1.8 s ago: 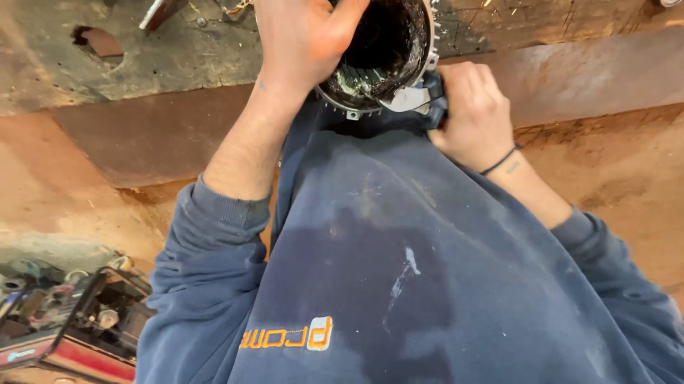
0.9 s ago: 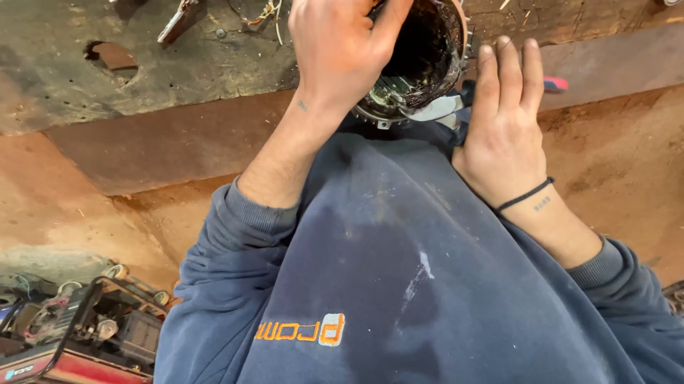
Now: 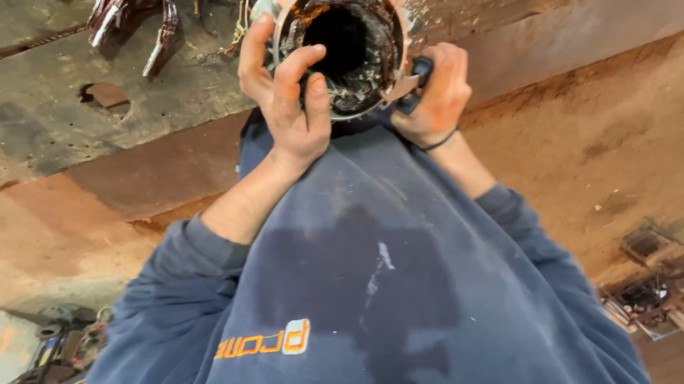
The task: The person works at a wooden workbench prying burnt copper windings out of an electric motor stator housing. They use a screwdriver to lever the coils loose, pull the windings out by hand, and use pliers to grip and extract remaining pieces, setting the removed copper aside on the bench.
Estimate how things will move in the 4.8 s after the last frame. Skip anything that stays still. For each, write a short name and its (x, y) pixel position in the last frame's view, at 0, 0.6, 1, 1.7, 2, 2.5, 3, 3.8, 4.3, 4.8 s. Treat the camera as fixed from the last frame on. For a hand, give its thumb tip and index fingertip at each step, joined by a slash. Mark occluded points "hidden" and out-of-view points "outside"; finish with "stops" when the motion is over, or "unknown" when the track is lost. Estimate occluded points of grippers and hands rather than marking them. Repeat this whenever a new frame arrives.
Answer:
finned motor stator housing: (337, 51) (349, 75) (371, 79) (376, 78) (385, 84) (370, 86) (356, 86) (350, 95) (338, 87) (333, 83)
red and black cutting pliers: (415, 83) (437, 95) (430, 102) (422, 102) (416, 103) (478, 104) (490, 58) (436, 21) (409, 30) (387, 38)
large bundle of burnt copper windings: hidden hidden (403, 108) (387, 106) (386, 99) (380, 113) (374, 128) (354, 151) (362, 161) (371, 162)
left hand: (319, 77)/(313, 50) (348, 77)/(367, 51) (381, 102)/(404, 79) (374, 88)/(390, 76) (395, 85)/(393, 78) (386, 96)/(406, 79) (389, 108)/(387, 93) (381, 109)/(352, 85) (380, 123)/(362, 103) (394, 118)/(379, 103)
right hand: (403, 79)/(420, 53) (458, 97)/(463, 30) (412, 100)/(439, 56) (452, 91)/(462, 28) (414, 112)/(453, 51) (473, 126)/(437, 81) (480, 101)/(441, 56) (488, 15)/outside unknown

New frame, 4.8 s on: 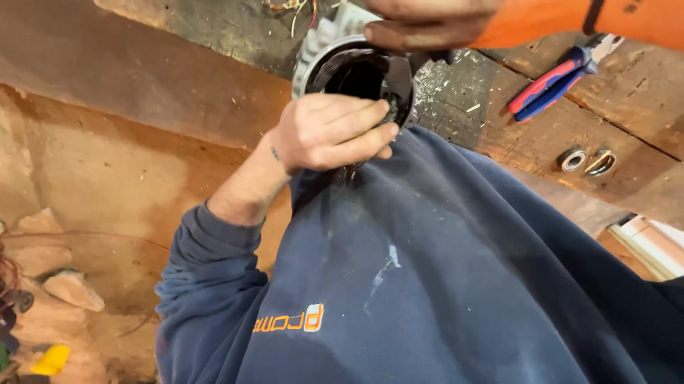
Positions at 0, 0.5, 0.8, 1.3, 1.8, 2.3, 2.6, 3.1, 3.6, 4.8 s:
finned motor stator housing: (355, 77) (351, 75) (346, 76) (351, 83) (353, 61) (349, 56) (337, 51) (310, 36) (298, 33) (298, 33)
red and black cutting pliers: (411, 62) (425, 105) (420, 113) (424, 131) (433, 121) (423, 127) (412, 132) (405, 116) (430, 71) outside
large bundle of burnt copper windings: (353, 167) (325, 103) (311, 82) (326, 76) (327, 77) (360, 93) (378, 119) (363, 70) (237, 40) outside
left hand: (391, 137)/(387, 118) (384, 128)/(403, 62) (370, 96)/(388, 61) (393, 80)/(383, 58) (392, 70)/(379, 59) (436, 81)/(425, 64) (458, 84)/(417, 74) (443, 99)/(432, 89) (416, 120)/(392, 122) outside/(8, 225)
right hand: (449, 32)/(401, 15) (465, 118)/(459, 69) (451, 131)/(451, 102) (443, 163)/(420, 130) (456, 156)/(466, 94) (445, 157)/(449, 121) (428, 164)/(425, 120) (447, 150)/(462, 100) (442, 118)/(467, 49) (277, 56)/(286, 78)

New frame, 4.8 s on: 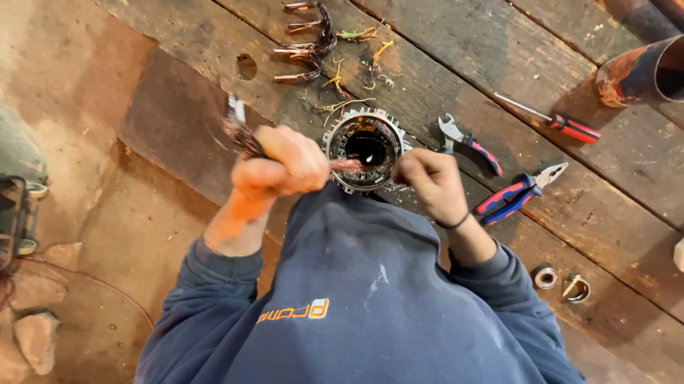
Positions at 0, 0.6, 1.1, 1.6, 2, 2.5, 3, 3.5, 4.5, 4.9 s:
finned motor stator housing: (364, 148) (364, 148) (364, 148) (360, 146) (356, 146) (344, 140) (345, 147) (350, 148) (340, 154) (340, 154)
large bundle of burnt copper windings: (256, 147) (251, 19) (289, 8) stops
left hand: (271, 177)/(283, 188) (269, 27)/(265, 25) outside (332, 143)/(351, 130) (336, 160)/(355, 143) (357, 147)/(377, 130) (350, 147)/(370, 129) (349, 138)/(370, 123) (427, 208)/(475, 235) (402, 251)/(457, 296)
right hand: (401, 166)/(396, 177) (352, 159)/(355, 140) (363, 189)/(378, 179) (364, 193)/(390, 185) (372, 195)/(388, 188) (383, 200)/(391, 200) (419, 204)/(427, 198) (364, 147)/(386, 134) (409, 62)/(423, 54) outside

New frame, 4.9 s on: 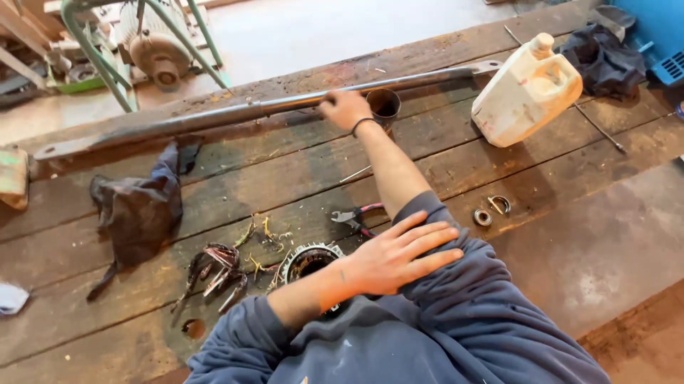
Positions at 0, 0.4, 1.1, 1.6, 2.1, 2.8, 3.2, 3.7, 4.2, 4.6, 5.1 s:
finned motor stator housing: (312, 275) (307, 256) (303, 258) (305, 242) (305, 245) (304, 247) (303, 246) (305, 245) (303, 246) (302, 247) (307, 252)
red-handled screwdriver: (357, 174) (357, 174) (384, 182) (402, 187) (355, 291) (330, 264) (331, 277) (335, 281) (337, 287) (324, 302) (345, 291)
left hand: (410, 278)/(456, 254) (290, 258)/(273, 232) (284, 254)/(278, 230) (296, 244)/(292, 216) (310, 239)/(316, 228) (310, 228)/(307, 228) (309, 223)/(302, 225) stops
right hand: (322, 107)/(325, 106) (363, 173)/(355, 152) unknown

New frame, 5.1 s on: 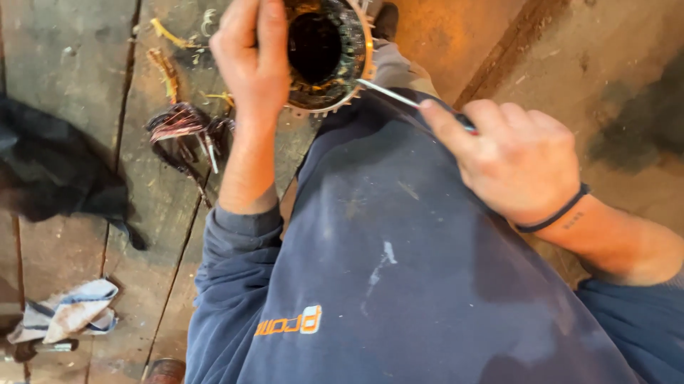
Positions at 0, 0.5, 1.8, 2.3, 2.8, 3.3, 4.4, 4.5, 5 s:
finned motor stator housing: (316, 51) (271, 58) (314, 49) (340, 46) (353, 36) (356, 33) (359, 52) (362, 59) (335, 32)
red-handled screwdriver: (433, 110) (365, 97) (474, 19) outside outside stops
small U-shaped copper coil: hidden hidden hidden hidden hidden hidden hidden (333, 135) outside
left hand: outside/(269, 0) (235, 8)/(249, 3) (266, 18)/(259, 14) (391, 57)/(326, 9) (378, 54)/(297, 27) (361, 44)/(289, 23) (375, 45)/(353, 17) (375, 40)/(354, 16) (234, 119)/(223, 100)
right hand: (459, 134)/(425, 105) (428, 128)/(406, 89) (467, 43)/(471, 5) outside (398, 44)/outside (398, 50)/outside (363, 187)/(374, 155) (356, 229)/(369, 200) (279, 49)/(276, 9)

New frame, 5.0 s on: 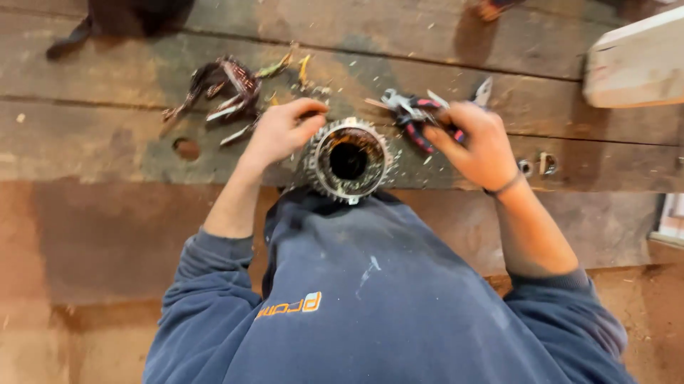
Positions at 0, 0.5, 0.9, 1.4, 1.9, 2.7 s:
finned motor stator housing: (348, 161) (348, 161) (348, 161) (329, 151) (339, 158) (337, 150)
red-handled screwdriver: (411, 112) (411, 112) (416, 110) (432, 115) (433, 200) (414, 202)
small U-shaped copper coil: (430, 107) (297, 76) stops
left hand: (323, 121)/(324, 109) (298, 146)/(300, 137) (321, 120)/(320, 111) (364, 104)/(364, 89) (373, 115)/(371, 104) (377, 109)/(373, 102)
right hand: (426, 133)/(441, 125) (405, 87)/(410, 67) (426, 114)/(432, 96) (428, 125)/(437, 109) (439, 197)/(443, 179) (428, 200)/(449, 210)

